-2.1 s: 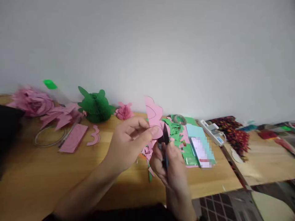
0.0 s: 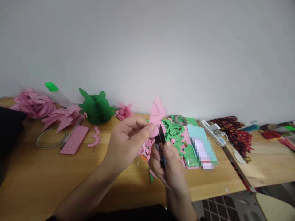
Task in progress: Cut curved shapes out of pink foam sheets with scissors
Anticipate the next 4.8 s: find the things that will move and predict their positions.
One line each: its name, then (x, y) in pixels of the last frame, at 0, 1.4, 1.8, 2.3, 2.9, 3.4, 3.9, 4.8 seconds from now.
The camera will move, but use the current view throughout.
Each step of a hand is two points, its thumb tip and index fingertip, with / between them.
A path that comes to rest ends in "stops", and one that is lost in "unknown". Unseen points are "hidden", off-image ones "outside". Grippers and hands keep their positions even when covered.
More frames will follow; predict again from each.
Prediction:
dark scissors: (162, 145) (140, 145) stops
curved pink foam piece with drawn lines: (157, 118) (136, 133) (135, 133) (135, 133) (136, 133) (136, 133) stops
left hand: (153, 125)/(152, 131) (136, 137)/(133, 140) (136, 137)/(134, 140) (136, 138)/(133, 140) (136, 138)/(133, 141) (136, 138)/(133, 140) (135, 137)/(133, 139) (135, 136)/(133, 138)
right hand: (166, 141)/(156, 160) (141, 141)/(138, 155) (142, 141)/(139, 155) stops

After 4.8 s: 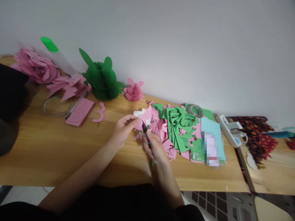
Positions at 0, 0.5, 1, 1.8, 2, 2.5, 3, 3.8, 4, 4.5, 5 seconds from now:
dark scissors: (146, 132) (146, 132) (147, 132) (147, 132) (147, 132) (146, 132) (147, 132) (146, 133) (146, 133) (147, 132) (152, 137)
curved pink foam piece with drawn lines: (145, 118) (145, 120) (146, 120) (147, 120) (147, 119) (147, 120) (147, 120) (147, 121) (147, 122) (144, 123) (150, 125)
left hand: (142, 120)/(139, 121) (141, 122)/(140, 123) (142, 122)/(140, 124) (142, 122)/(140, 123) (142, 122)/(140, 124) (142, 122)/(140, 125) (142, 122)/(140, 124) (142, 123)/(139, 125) (142, 123)/(140, 125) (141, 122)/(136, 121) (151, 126)/(145, 124)
right hand: (148, 128)/(145, 142) (149, 128)/(146, 143) (148, 128)/(145, 142) (148, 129)/(145, 142) (149, 129)/(146, 142) (148, 129)/(145, 142) (148, 129)/(146, 142) (149, 128)/(147, 143) (149, 128)/(147, 143) (150, 126)/(145, 142) (156, 133)/(150, 147)

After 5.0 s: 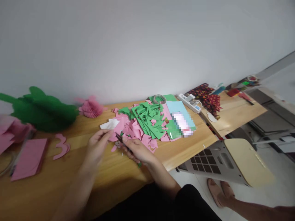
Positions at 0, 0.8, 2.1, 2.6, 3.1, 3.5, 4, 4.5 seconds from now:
dark scissors: (122, 141) (132, 138) (132, 139) (131, 139) (128, 138) (127, 137) (129, 137) (129, 138)
curved pink foam piece with drawn lines: (118, 131) (128, 130) (130, 131) (129, 131) (125, 134) (123, 134) (126, 134) (125, 136)
left hand: (118, 132)/(112, 133) (125, 132)/(122, 135) (127, 132)/(124, 136) (126, 132)/(123, 136) (124, 134)/(119, 136) (125, 132)/(120, 135) (127, 131)/(122, 137) (125, 134)/(122, 137)
right hand: (122, 136)/(126, 151) (131, 134)/(132, 149) (132, 133)/(133, 148) (132, 133)/(133, 149) (130, 133)/(131, 150) (127, 131)/(129, 146) (130, 132)/(130, 146) (127, 131)/(130, 146)

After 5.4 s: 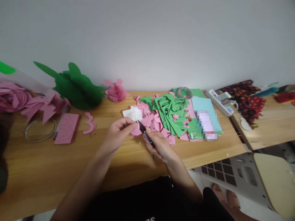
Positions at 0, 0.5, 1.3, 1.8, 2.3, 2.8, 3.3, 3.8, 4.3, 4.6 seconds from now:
curved pink foam piece with drawn lines: (140, 127) (139, 125) (140, 125) (140, 127) (140, 128) (148, 121) (148, 123) (148, 124) (148, 124) (145, 122)
left hand: (138, 125)/(136, 127) (137, 124)/(135, 127) (138, 125)/(135, 126) (138, 125)/(136, 127) (138, 127)/(136, 128) (141, 123)/(139, 125) (139, 123)/(137, 125) (139, 123)/(138, 124) (141, 123)/(138, 125) (143, 123)/(138, 123)

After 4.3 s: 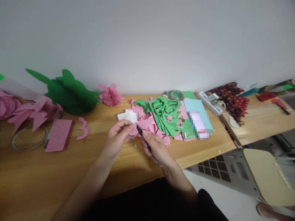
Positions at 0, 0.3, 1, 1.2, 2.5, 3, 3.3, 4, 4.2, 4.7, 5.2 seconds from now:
dark scissors: (142, 133) (142, 135) (165, 124) (167, 124) (175, 127) (156, 120) (158, 132) (154, 136) stops
curved pink foam piece with drawn lines: (142, 126) (140, 125) (151, 131) (150, 132) (139, 120) (147, 131) (148, 120) (146, 125) stops
left hand: (135, 126)/(133, 127) (138, 125)/(133, 126) (149, 132)/(147, 134) (145, 127)/(143, 129) (139, 122)/(133, 123) (149, 133)/(148, 136) (144, 130)/(144, 134) (142, 134)/(138, 141) stops
right hand: (143, 130)/(146, 147) (145, 131)/(144, 149) (155, 128)/(159, 136) (157, 128)/(164, 137) (180, 122)/(163, 134) (147, 126)/(154, 135) (165, 131)/(151, 144) (157, 131)/(152, 149) (157, 132)/(152, 150) stops

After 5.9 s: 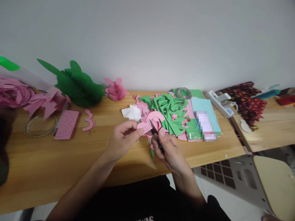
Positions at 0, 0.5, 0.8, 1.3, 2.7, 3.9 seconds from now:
curved pink foam piece with drawn lines: (149, 122) (148, 120) (148, 120) (148, 118) (148, 127) (146, 130)
left hand: (144, 129)/(141, 136) (143, 128)/(141, 135) (143, 128)/(142, 134) (144, 127)/(143, 133) (148, 136)/(147, 149) (145, 131)/(141, 151)
right hand: (160, 129)/(155, 149) (158, 128)/(153, 148) (158, 127)/(153, 146) (156, 126)/(151, 144) (157, 129)/(152, 149) (155, 130)/(152, 151)

